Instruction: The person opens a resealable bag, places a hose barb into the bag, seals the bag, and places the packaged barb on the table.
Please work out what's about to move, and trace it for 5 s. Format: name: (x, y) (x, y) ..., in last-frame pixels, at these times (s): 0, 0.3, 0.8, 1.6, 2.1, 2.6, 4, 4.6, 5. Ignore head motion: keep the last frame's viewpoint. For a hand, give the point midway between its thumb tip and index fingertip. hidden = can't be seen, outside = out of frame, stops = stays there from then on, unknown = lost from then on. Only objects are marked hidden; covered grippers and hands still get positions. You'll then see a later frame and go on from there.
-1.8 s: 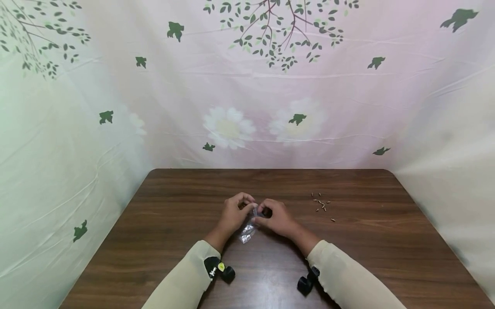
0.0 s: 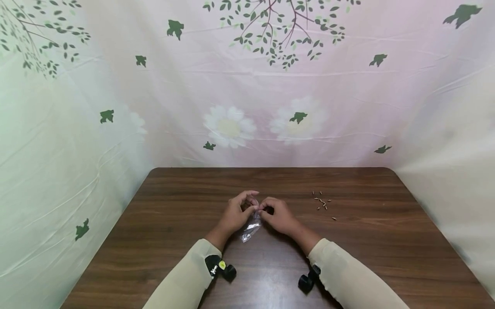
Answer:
clear resealable plastic bag: (252, 222) (253, 222) (253, 223) (253, 223) (253, 223) (253, 224) (255, 224) (256, 224) (254, 207)

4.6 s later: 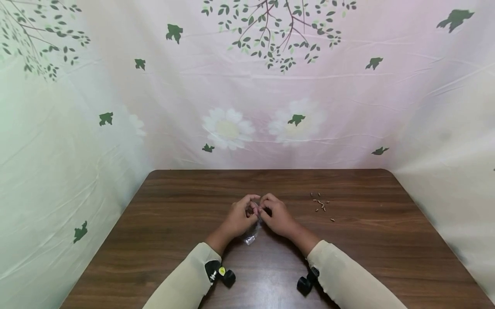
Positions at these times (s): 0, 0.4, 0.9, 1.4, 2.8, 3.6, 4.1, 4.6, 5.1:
clear resealable plastic bag: (254, 226) (252, 209) (249, 200) (249, 201) (252, 205) (254, 211) (256, 211) (255, 207) (249, 202)
left hand: (261, 207) (259, 203) (257, 197) stops
right hand: (263, 214) (261, 213) (262, 211) (261, 215) (268, 213) (268, 209) (275, 207) (266, 210) (258, 215)

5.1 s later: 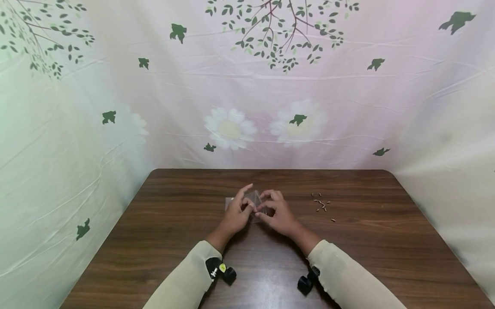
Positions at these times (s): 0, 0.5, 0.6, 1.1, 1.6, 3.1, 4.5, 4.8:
small metal hose barb: (316, 201) (316, 201) (316, 201) (316, 201) (316, 201) hidden (309, 195) (299, 194)
left hand: (257, 195) (264, 203) (265, 204) (263, 204) (264, 203) (269, 201) stops
right hand: (259, 215) (262, 210) (262, 211) (261, 209) (263, 203) (319, 195) (315, 196) (304, 196)

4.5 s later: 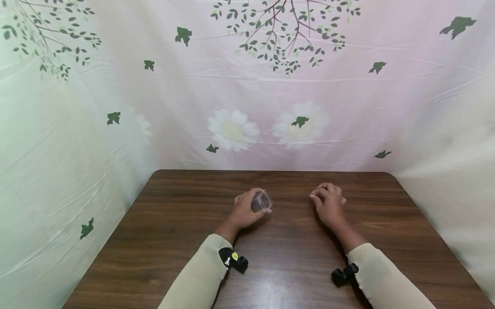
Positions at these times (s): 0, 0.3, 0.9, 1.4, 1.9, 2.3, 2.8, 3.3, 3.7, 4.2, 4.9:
small metal hose barb: (311, 196) (301, 195) (269, 198) hidden hidden hidden hidden hidden hidden hidden hidden
small metal hose barb: (314, 196) (314, 196) (314, 196) (314, 196) (314, 197) (314, 197) (313, 197) (311, 196) (299, 195) (279, 198) hidden
right hand: (317, 197) (305, 197) (274, 201) (285, 198) (312, 193) (319, 195) (319, 198) (317, 196) (304, 196) (283, 200) (280, 201)

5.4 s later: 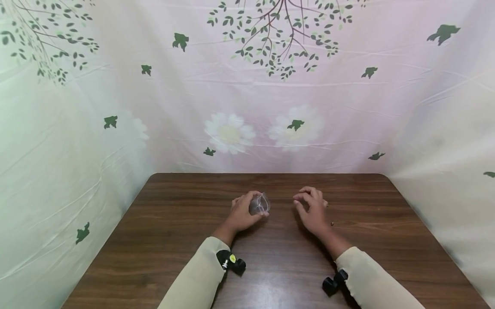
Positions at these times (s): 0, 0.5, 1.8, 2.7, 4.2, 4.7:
small metal hose barb: hidden hidden (314, 213) (304, 204) hidden hidden
right hand: (299, 202) (315, 202) (320, 215) (309, 207) (275, 204) (300, 206)

